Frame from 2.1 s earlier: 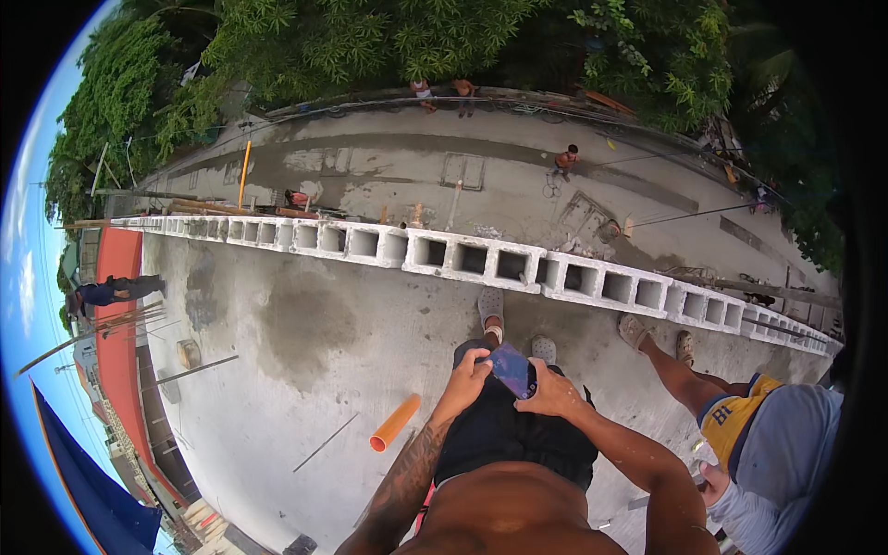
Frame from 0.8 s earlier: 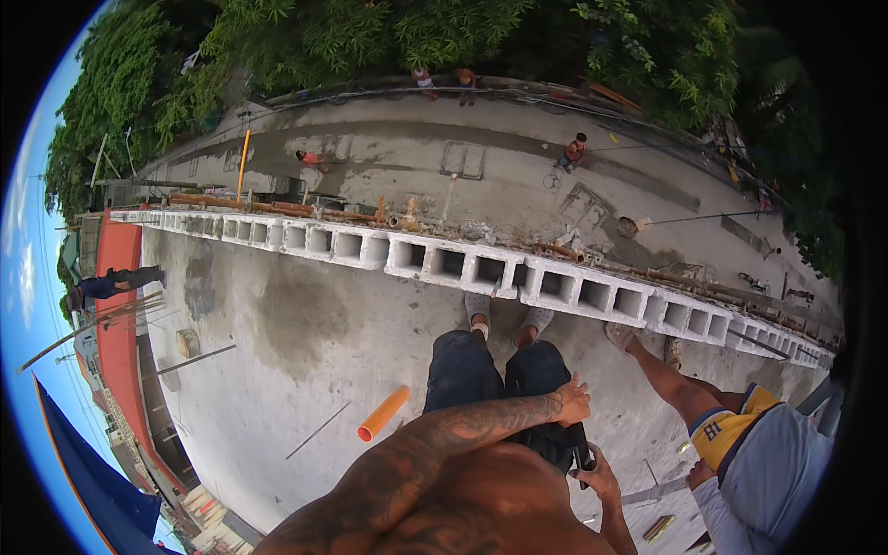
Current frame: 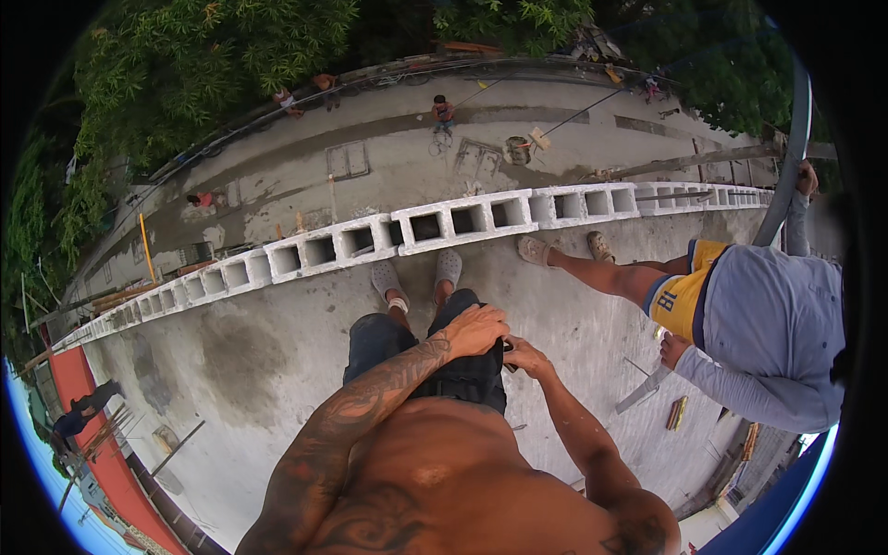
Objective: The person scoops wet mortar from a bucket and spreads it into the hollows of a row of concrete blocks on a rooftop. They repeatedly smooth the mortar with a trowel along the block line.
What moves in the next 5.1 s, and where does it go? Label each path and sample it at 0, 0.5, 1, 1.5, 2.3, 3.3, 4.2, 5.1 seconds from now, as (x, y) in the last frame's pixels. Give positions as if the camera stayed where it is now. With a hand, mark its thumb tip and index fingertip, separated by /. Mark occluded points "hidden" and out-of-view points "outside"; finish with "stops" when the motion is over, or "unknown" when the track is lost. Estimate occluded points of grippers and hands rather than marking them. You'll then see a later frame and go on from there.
left hand: (492, 339)/(503, 333) (345, 318)/(344, 313) (348, 324)/(349, 320) (336, 309)/(338, 307) (333, 288)/(332, 297) (559, 312)/(549, 308) (584, 410)/(585, 397) (571, 387)/(568, 379)
right hand: (494, 360)/(491, 346) (484, 337)/(478, 334) (482, 318)/(488, 314) (469, 322)/(468, 322) (482, 362)/(479, 367) (463, 417)/(458, 412) (474, 394)/(475, 384) (451, 465)/(448, 459)

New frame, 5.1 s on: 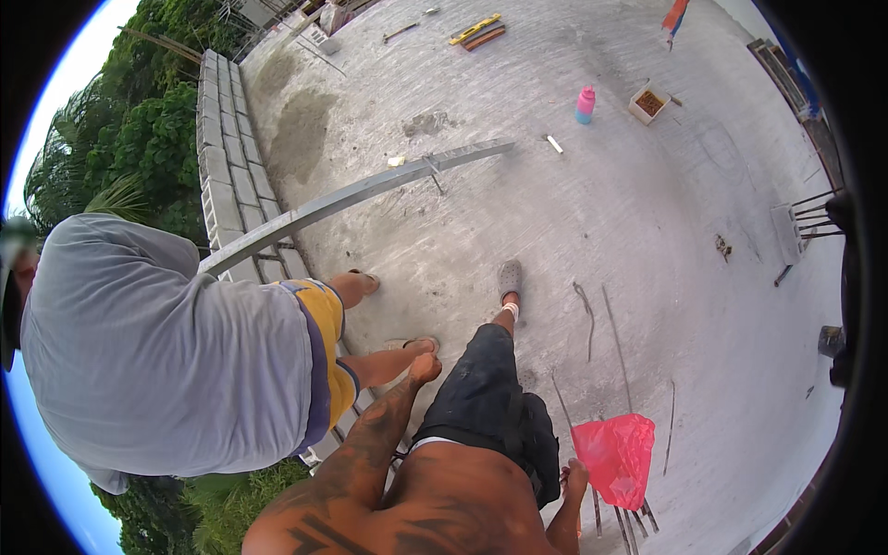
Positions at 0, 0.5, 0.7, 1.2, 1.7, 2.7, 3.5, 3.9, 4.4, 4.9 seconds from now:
white-handled trowel: (545, 136) (545, 136) (545, 136) (545, 136) (545, 136) (545, 136) (547, 105) (563, 55) (619, 191) (749, 304)
left hand: (438, 362)/(435, 364) (477, 305)/(476, 313) (475, 299)/(478, 307) (546, 307)/(554, 320) (551, 246)/(556, 257) (529, 138)/(512, 155) (586, 123)/(569, 134) (619, 142)/(612, 155) (656, 190)/(657, 179) (742, 292)/(739, 287)
right hand: (571, 461)/(569, 458) (632, 294)/(632, 294) (643, 262)/(643, 262) (674, 164)/(673, 169) (630, 123)/(631, 128) (569, 140)/(575, 145) (563, 112)/(566, 112) (569, 55)/(578, 57) (631, 173)/(624, 177) (727, 308)/(717, 311)

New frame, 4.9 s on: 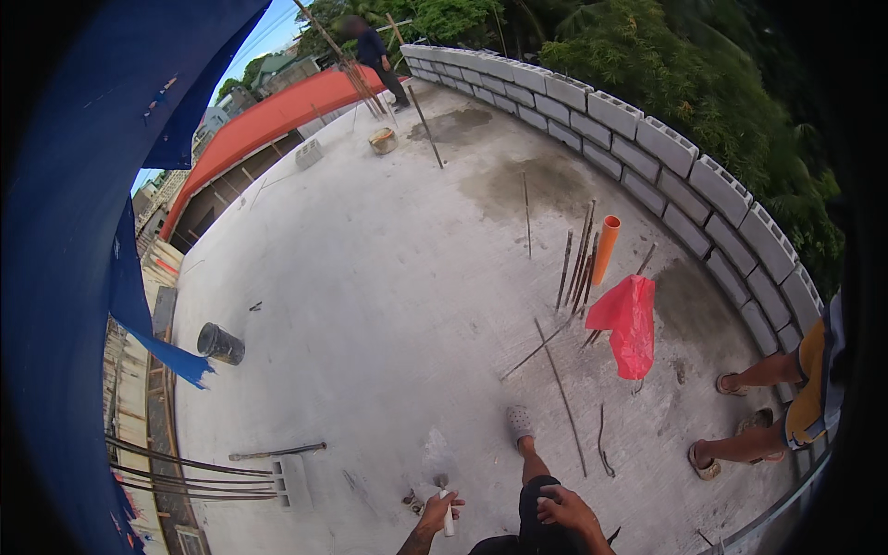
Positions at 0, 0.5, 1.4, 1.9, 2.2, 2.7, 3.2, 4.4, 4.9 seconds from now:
white-handled trowel: (440, 479) (377, 466) (320, 244) (328, 197) (332, 177) (371, 114) (342, 137) (325, 152) hidden
left hand: (455, 493)/(454, 496) (400, 469)/(400, 475) (324, 251)/(321, 255) (338, 219)/(336, 224) (334, 179)/(332, 183) (367, 117)/(365, 120) (341, 138)/(338, 141) (316, 150)/(314, 155) (344, 135)/(339, 138)
right hand: (541, 501)/(540, 492) (466, 321)/(472, 322) (447, 249)/(451, 254) (395, 137)/(400, 141) (415, 158)/(419, 157) (380, 119)/(383, 125) (394, 137)/(393, 139) (382, 135)/(379, 138) (382, 132)/(379, 137)

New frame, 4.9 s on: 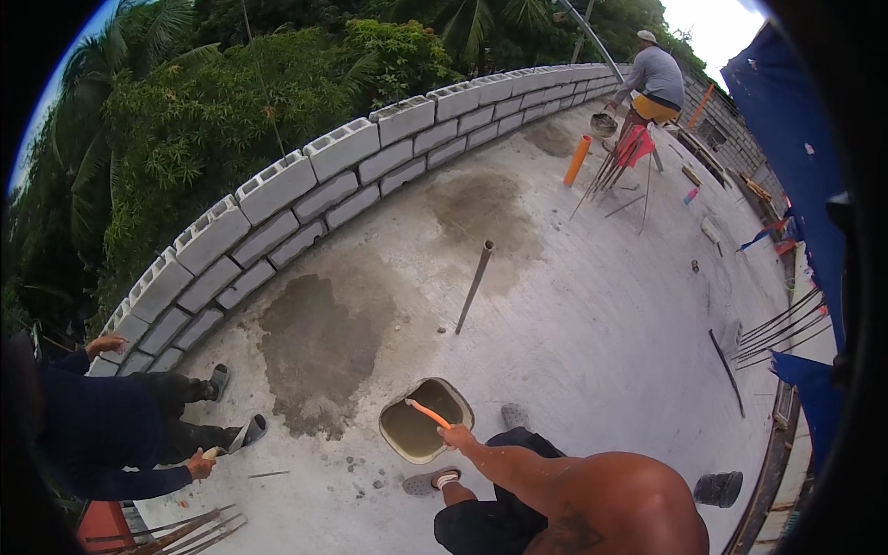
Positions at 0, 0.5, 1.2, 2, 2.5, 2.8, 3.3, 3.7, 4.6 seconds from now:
white-handled trowel: hidden hidden (520, 282) (657, 193) (667, 171) (655, 156) (648, 147) (654, 144) (665, 140)
bucket with orange handle: (425, 419) (571, 376) (635, 386) (664, 321) (707, 287) (708, 254) (707, 205) (707, 171) (691, 140)
left hand: (425, 544)/(437, 551) (444, 499)/(446, 507) (521, 294)/(516, 296) (653, 194)/(648, 195) (667, 174)/(664, 175) (660, 164)/(656, 165) (654, 154)/(652, 155) (659, 148)/(658, 150) (671, 145)/(671, 146)
right hand: (436, 429)/(443, 439) (574, 377)/(571, 384) (657, 400)/(655, 397) (681, 327)/(682, 324) (722, 293)/(721, 291) (722, 256)/(721, 257) (720, 207)/(720, 206) (722, 170)/(722, 171) (698, 138)/(700, 139)

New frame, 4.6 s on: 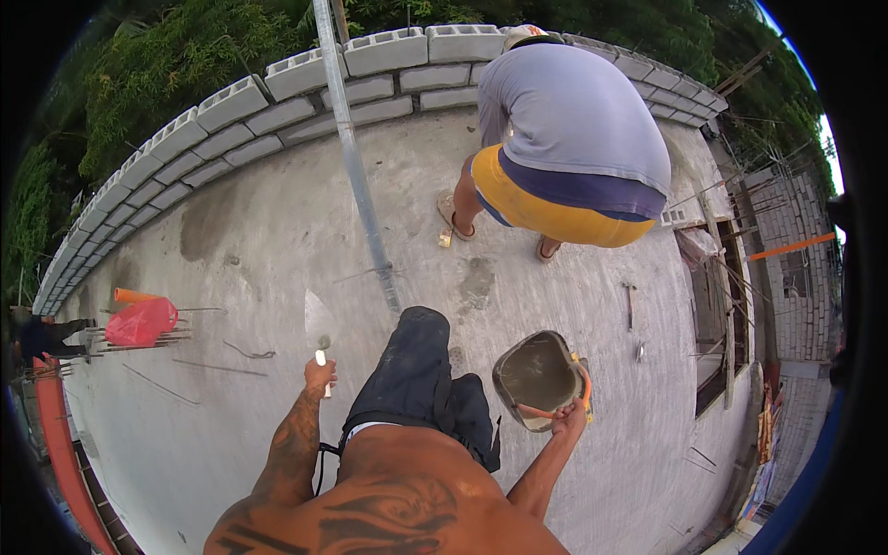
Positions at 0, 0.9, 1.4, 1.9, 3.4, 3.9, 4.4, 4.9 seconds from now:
white-handled trowel: (320, 339) (397, 243) (391, 230) (372, 247) (319, 401) (259, 404) (239, 355) (224, 309)
bucket with orange handle: (540, 379) (520, 316) (514, 294) (524, 297) (372, 334) (255, 343) (214, 299) (205, 266)
left hand: (333, 361)/(331, 364) (403, 266)/(398, 269) (398, 245)/(393, 253) (388, 263)/(376, 266) (329, 395)/(330, 395) (273, 390)/(273, 378) (227, 336)/(232, 328) (211, 307)/(216, 299)
right hand: (577, 396)/(574, 406) (556, 329)/(557, 333) (555, 295)/(554, 302) (562, 294)/(563, 300) (352, 325)/(360, 328) (173, 344)/(191, 347) (137, 303)/(151, 299) (142, 256)/(153, 253)

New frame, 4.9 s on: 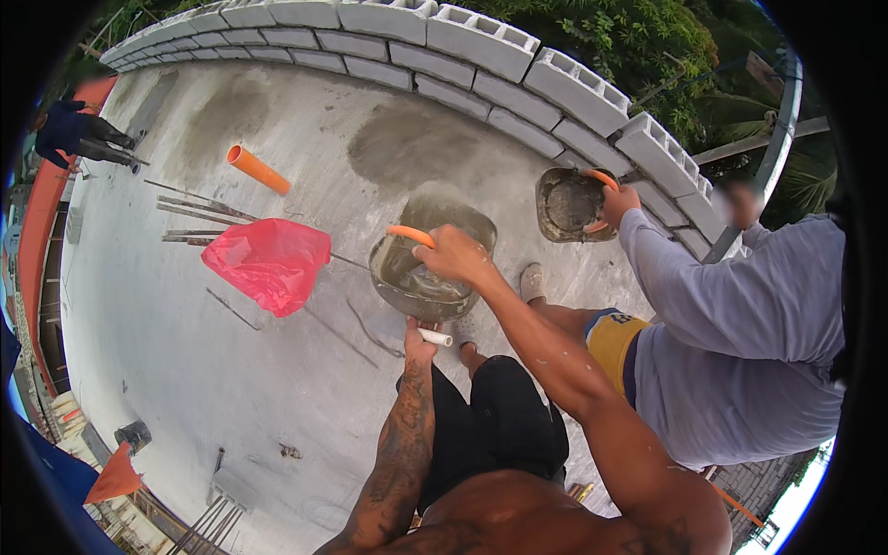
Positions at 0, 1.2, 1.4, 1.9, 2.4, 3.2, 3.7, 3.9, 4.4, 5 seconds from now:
white-handled trowel: (429, 334) (330, 350) (351, 352) (438, 369) (511, 410) (552, 377) (579, 398) (561, 396) (569, 393) (678, 424)
bucket with orange handle: (431, 259) (499, 396) (510, 443) (520, 500) (540, 521) (540, 482) (544, 481) (544, 481) (544, 481) hidden
left hand: (408, 315)/(420, 309) (336, 368)/(331, 362) (348, 371)/(342, 365) (424, 386)/(421, 376) (498, 419)/(496, 412) (551, 377)/(543, 385) (575, 412)/(570, 408) (561, 405)/(554, 403) (571, 399)/(561, 398) (673, 427)/(671, 423)
right hand: (417, 251)/(431, 252) (484, 427)/(480, 430) (510, 465)/(501, 467) (534, 525)/(528, 525) (546, 549)/(542, 550) (524, 514)/(524, 512) (536, 521)/(528, 520) (542, 525)/(534, 525) (584, 514)/(577, 514) (670, 425)/(666, 424)

